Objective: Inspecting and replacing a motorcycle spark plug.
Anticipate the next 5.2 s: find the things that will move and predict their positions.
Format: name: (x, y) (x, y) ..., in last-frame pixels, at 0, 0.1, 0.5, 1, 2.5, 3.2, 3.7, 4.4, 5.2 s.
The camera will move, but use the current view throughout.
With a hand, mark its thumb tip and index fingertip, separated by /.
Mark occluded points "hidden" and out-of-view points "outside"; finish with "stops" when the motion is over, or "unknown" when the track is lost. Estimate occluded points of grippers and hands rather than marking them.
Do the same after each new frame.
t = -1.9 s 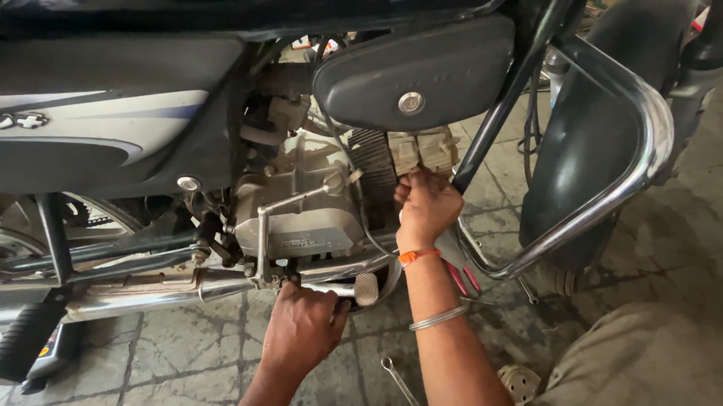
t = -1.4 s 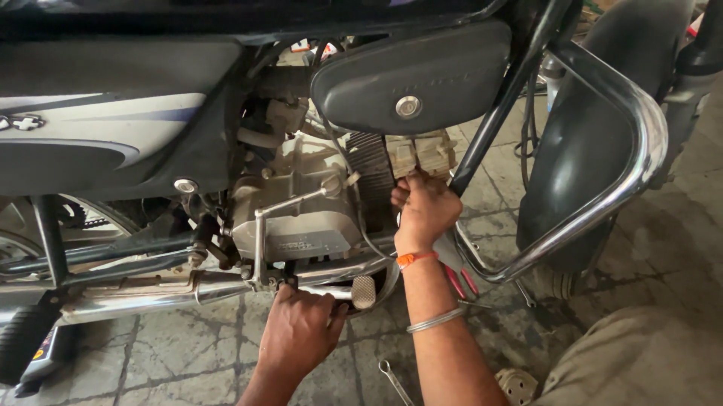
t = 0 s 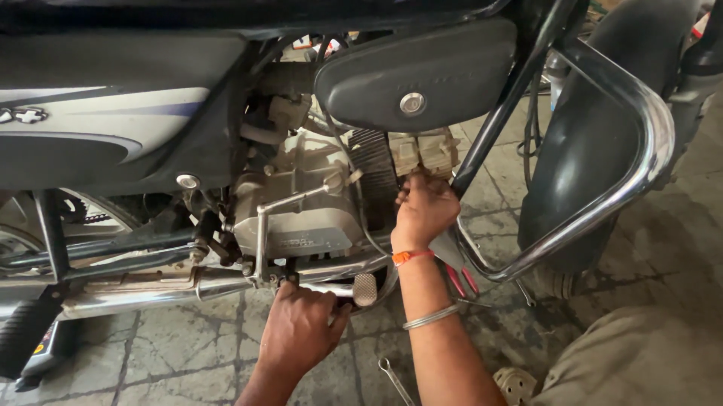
left hand: (347, 308)/(329, 316) (347, 308)/(330, 315) (347, 311)/(328, 313) (348, 308)/(332, 307) (350, 302)/(332, 308) (349, 305)/(332, 313) (349, 305)/(331, 311) (347, 305)/(330, 312) (266, 361)/(267, 315)
right hand: (416, 170)/(417, 185) (415, 168)/(415, 176) (415, 170)/(416, 172) (413, 172)/(414, 171) (417, 167)/(411, 181) (415, 168)/(416, 175) (416, 168)/(417, 173) (419, 181)/(421, 178) (347, 346)/(338, 298)

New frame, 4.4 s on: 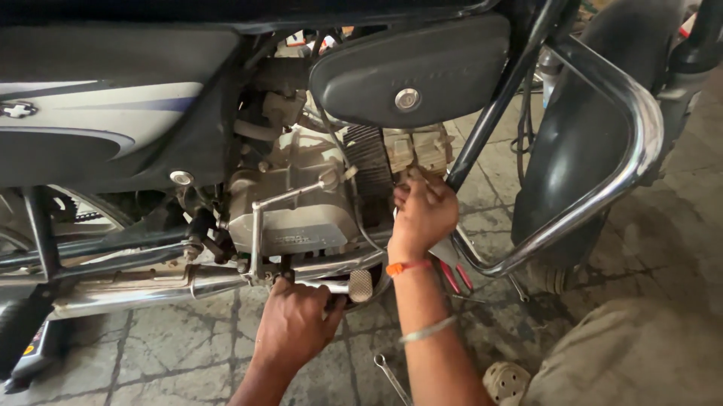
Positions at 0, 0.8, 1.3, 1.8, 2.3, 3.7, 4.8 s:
spark plug: hidden (281, 301) (187, 403) outside outside (229, 280) (267, 303)
thin metal scraping tool: (470, 299) hidden hidden hidden hidden hidden (415, 306)
left hand: (342, 303)/(325, 309) (264, 354)/(264, 309) outside outside outside (226, 289)/(211, 285) (258, 307)/(263, 303)
right hand: (415, 179)/(416, 176) (345, 339)/(336, 291) outside/(258, 385) outside/(253, 371) outside/(270, 369) (457, 305)/(464, 302) (419, 325)/(419, 314)

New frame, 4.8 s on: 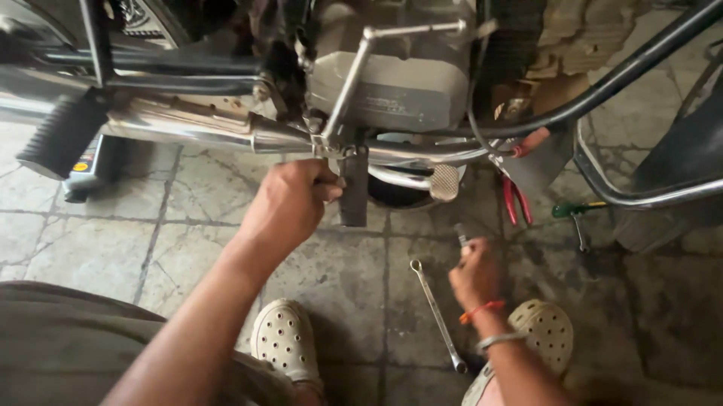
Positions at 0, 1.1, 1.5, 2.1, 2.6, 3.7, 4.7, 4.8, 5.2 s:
spark plug: (338, 183) (337, 179) (343, 175) hidden hidden hidden (351, 190) stops
thin metal scraping tool: (462, 237) (399, 210) (356, 192) hidden hidden hidden (377, 167) (376, 165) (372, 154)
left hand: (326, 185)/(333, 182) (333, 179)/(319, 178) (340, 173)/(326, 167) (337, 179)/(321, 170) (340, 190)/(325, 185) (339, 185)/(322, 179) (344, 185)/(333, 187) stops
right hand: (465, 256)/(469, 245) (359, 207)/(359, 191) (377, 215)/(360, 199) (361, 213)/(353, 197) (374, 219)/(367, 184) (371, 209)/(368, 189) (380, 176)/(387, 166) (366, 195)/(369, 191) (379, 163)/(384, 161)

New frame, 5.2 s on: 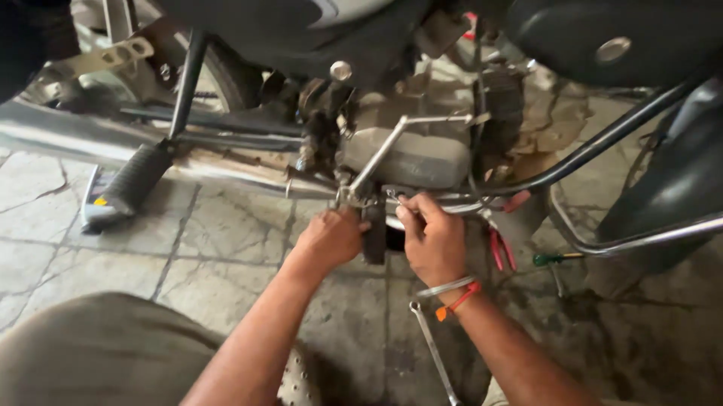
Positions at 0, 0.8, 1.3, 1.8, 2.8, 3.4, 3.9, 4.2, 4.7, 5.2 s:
thin metal scraping tool: (394, 200) hidden hidden hidden (396, 225) hidden hidden hidden hidden (387, 212)
right hand: (400, 207)/(403, 206) (389, 250)/(387, 234) (401, 237)/(396, 230) (394, 248)/(394, 235) (402, 234)/(405, 220) (390, 243)/(395, 231) (395, 247)/(395, 239) (400, 247)/(395, 238) (385, 239)/(388, 229) (391, 223)/(397, 210)

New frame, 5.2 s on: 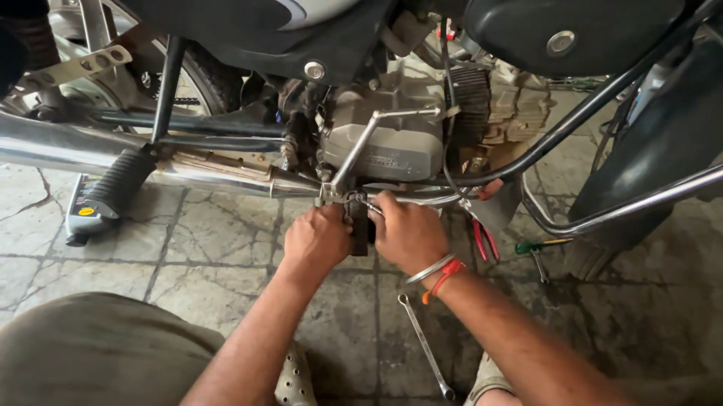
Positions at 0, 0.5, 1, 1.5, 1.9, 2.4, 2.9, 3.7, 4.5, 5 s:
spark plug: hidden hidden hidden hidden hidden (345, 214) (347, 219) (341, 220) (343, 226) (381, 199)
thin metal scraping tool: (368, 204) hidden hidden hidden hidden hidden (368, 213) hidden hidden (409, 199)
left hand: (348, 229)/(340, 223) (350, 227)/(340, 222) (347, 222)/(336, 219) (346, 219)/(335, 216) (347, 214)/(328, 211) (340, 210)/(331, 213) (346, 218)/(335, 222) (343, 219)/(330, 224) (344, 222)/(333, 223) (374, 205)/(366, 206)
right hand: (372, 214)/(377, 201) (367, 226)/(367, 225) (371, 237)/(367, 225) (373, 239)/(368, 226) (374, 237)/(371, 228) (373, 234)/(365, 218) (377, 217)/(376, 210) (381, 261)/(368, 233) (379, 251)/(376, 239) (430, 214)/(431, 199)

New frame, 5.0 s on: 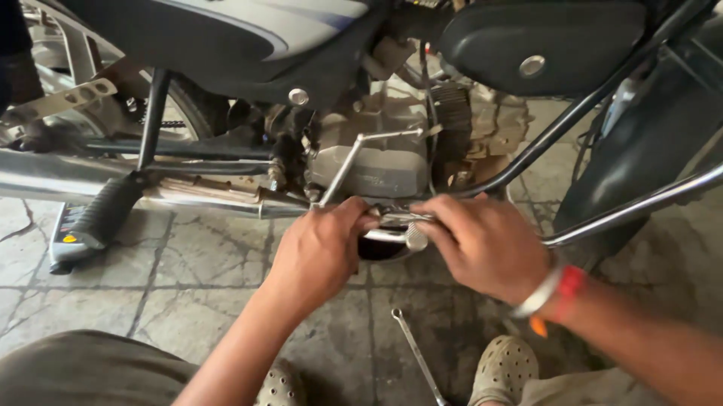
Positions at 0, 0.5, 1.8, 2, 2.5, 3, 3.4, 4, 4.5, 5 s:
spark plug: (375, 213) (446, 231) (461, 252) (460, 252) (468, 257) (461, 273) (451, 266) (457, 265) (451, 296) (460, 281)
thin metal scraping tool: (401, 213) (477, 230) (494, 253) (491, 251) (482, 275) (479, 278) (470, 272) (470, 278) (470, 285) (470, 293)
left hand: (368, 219)/(361, 220) (403, 250)/(420, 234) (411, 273)/(435, 252) (441, 265)/(437, 254) (443, 271)/(447, 247) (433, 295)/(446, 266) (428, 286)/(433, 274) (427, 285)/(438, 254) (437, 303)/(431, 314) (428, 289)/(443, 265)
right hand: (421, 227)/(422, 213) (501, 244)/(504, 221) (513, 277)/(514, 245) (509, 273)/(512, 246) (512, 297)/(516, 281) (513, 293)/(502, 281) (488, 290)/(488, 276) (486, 288)/(480, 291) (494, 322)/(490, 277) (477, 305)/(487, 316)

